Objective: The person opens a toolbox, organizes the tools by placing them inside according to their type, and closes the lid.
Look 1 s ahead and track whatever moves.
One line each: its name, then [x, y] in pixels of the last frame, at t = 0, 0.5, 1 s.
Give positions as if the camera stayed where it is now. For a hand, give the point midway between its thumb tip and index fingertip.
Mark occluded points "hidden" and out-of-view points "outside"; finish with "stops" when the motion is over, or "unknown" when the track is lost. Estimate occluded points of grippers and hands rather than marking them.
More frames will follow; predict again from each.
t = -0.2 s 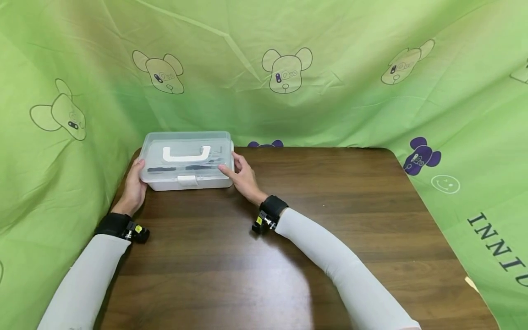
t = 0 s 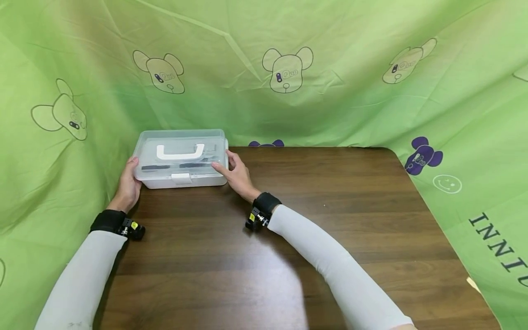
translucent plastic toolbox with white handle: [181, 159] [172, 155] [170, 154]
left hand: [142, 152] [131, 148] [127, 149]
right hand: [224, 156] [214, 153] [214, 152]

